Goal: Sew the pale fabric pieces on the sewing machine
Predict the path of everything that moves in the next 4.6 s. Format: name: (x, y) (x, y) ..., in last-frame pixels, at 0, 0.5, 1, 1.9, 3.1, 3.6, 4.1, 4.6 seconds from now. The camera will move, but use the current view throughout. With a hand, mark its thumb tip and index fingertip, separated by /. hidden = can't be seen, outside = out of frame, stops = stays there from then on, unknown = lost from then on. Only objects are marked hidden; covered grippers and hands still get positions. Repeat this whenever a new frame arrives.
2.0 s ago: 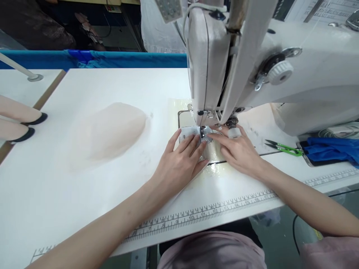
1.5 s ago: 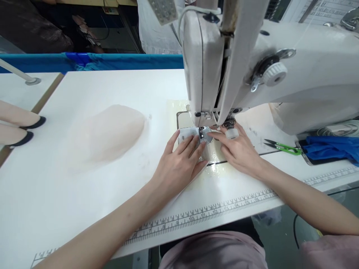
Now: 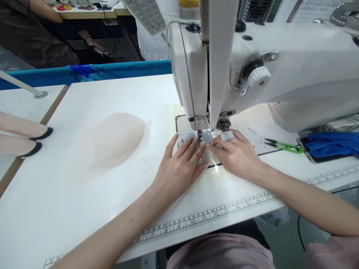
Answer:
sheer pale fabric piece: (206, 152) (205, 151) (200, 154) (201, 154) (201, 148) stops
left hand: (205, 161)/(207, 146) (203, 161)/(205, 148) (180, 160)/(191, 165) (200, 163)/(197, 165) (196, 156)/(205, 146) (197, 162)/(207, 153) (196, 158)/(205, 148) (196, 154)/(203, 144)
right hand: (220, 146)/(210, 147) (219, 147)/(207, 144) (211, 152)/(209, 155) (211, 153)/(210, 157) (214, 143)/(206, 147) (209, 153)/(206, 148) (209, 151)/(206, 146) (208, 149)/(205, 142)

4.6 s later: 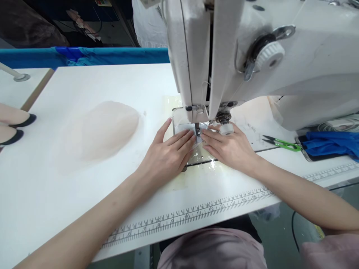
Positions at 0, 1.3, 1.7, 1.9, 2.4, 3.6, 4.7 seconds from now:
left hand: (192, 149)/(200, 138) (185, 147)/(199, 137) (187, 151)/(204, 142) (190, 153)/(204, 142) (191, 154)/(206, 143) (189, 153)/(199, 140) (191, 146)/(196, 132)
right hand: (205, 144)/(203, 136) (209, 146)/(208, 147) (209, 142)/(206, 134) (207, 141)/(206, 133) (207, 141)/(204, 133) (216, 146)/(204, 149) (213, 141)/(202, 139)

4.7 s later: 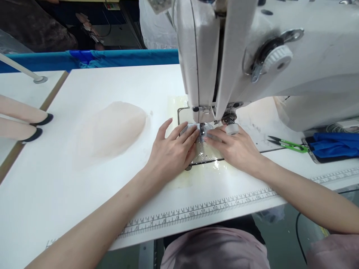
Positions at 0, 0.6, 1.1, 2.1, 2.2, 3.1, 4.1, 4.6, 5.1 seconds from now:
sheer pale fabric piece: (201, 140) (202, 139) (205, 165) (224, 197) (232, 210) (179, 229) (111, 131) (108, 130) hidden
left hand: (196, 145)/(201, 132) (195, 143)/(201, 130) (197, 158)/(194, 162) (209, 166)/(204, 164) (215, 185)/(216, 185) (161, 169)/(157, 174) (99, 103)/(106, 102) unknown
right hand: (218, 141)/(207, 138) (218, 142)/(209, 136) (220, 165)/(213, 150) (215, 176)/(213, 171) (217, 170)/(210, 167) (213, 188)/(201, 178) (141, 130)/(139, 106) (243, 151)/(228, 150) (275, 122)/(266, 126)

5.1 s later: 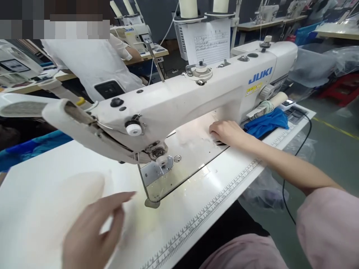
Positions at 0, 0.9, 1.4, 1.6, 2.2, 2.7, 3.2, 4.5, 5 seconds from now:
sheer pale fabric piece: (201, 136) (206, 182) (187, 222) (176, 222) (169, 204) (168, 204) (168, 204) (171, 196) (174, 189)
right hand: (215, 132)/(212, 136) (209, 190)/(219, 186) (148, 216)/(188, 195) (147, 205)/(178, 202) (161, 191)/(168, 189) (168, 186)/(174, 186) (170, 187)/(164, 186) (169, 177)/(169, 181) (171, 169)/(173, 169)

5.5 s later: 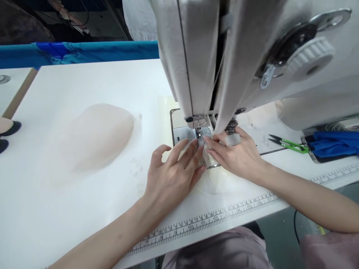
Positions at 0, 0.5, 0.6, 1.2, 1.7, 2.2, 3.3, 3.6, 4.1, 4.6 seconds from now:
sheer pale fabric piece: (208, 163) (207, 157) (207, 157) (205, 156) (202, 158) (203, 147) (200, 153) (202, 150) (200, 148) (202, 144)
left hand: (202, 163)/(205, 148) (201, 159)/(202, 147) (201, 159)/(203, 146) (200, 157)/(202, 145) (191, 175)/(194, 174) (197, 151)/(196, 161) (196, 167)/(206, 156) (194, 159)/(207, 148) (195, 155)/(195, 156) (200, 145)/(198, 155)
right hand: (210, 148)/(211, 145) (209, 146)/(212, 143) (209, 146)/(212, 143) (212, 146)/(210, 141) (220, 164)/(221, 171) (215, 145)/(206, 143) (213, 155)/(207, 157) (211, 147)/(206, 150) (214, 145)/(208, 150) (208, 143)/(208, 143)

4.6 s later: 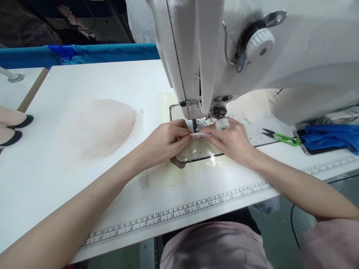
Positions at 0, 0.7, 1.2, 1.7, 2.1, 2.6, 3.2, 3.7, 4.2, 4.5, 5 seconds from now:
left hand: (195, 135)/(194, 146) (190, 152)/(200, 145) (191, 142)/(198, 137) (191, 141)/(198, 137) (190, 139)/(196, 134) (189, 138)/(197, 133) (189, 143)/(191, 139) (192, 145)/(198, 138) (196, 151)/(198, 137) stops
right hand: (203, 134)/(203, 135) (208, 142)/(203, 148) (207, 136)/(201, 139) (207, 137)/(201, 139) (207, 136)/(202, 136) (207, 134)/(203, 135) (213, 136)/(201, 139) (211, 141)/(203, 142) (206, 140)/(204, 139) stops

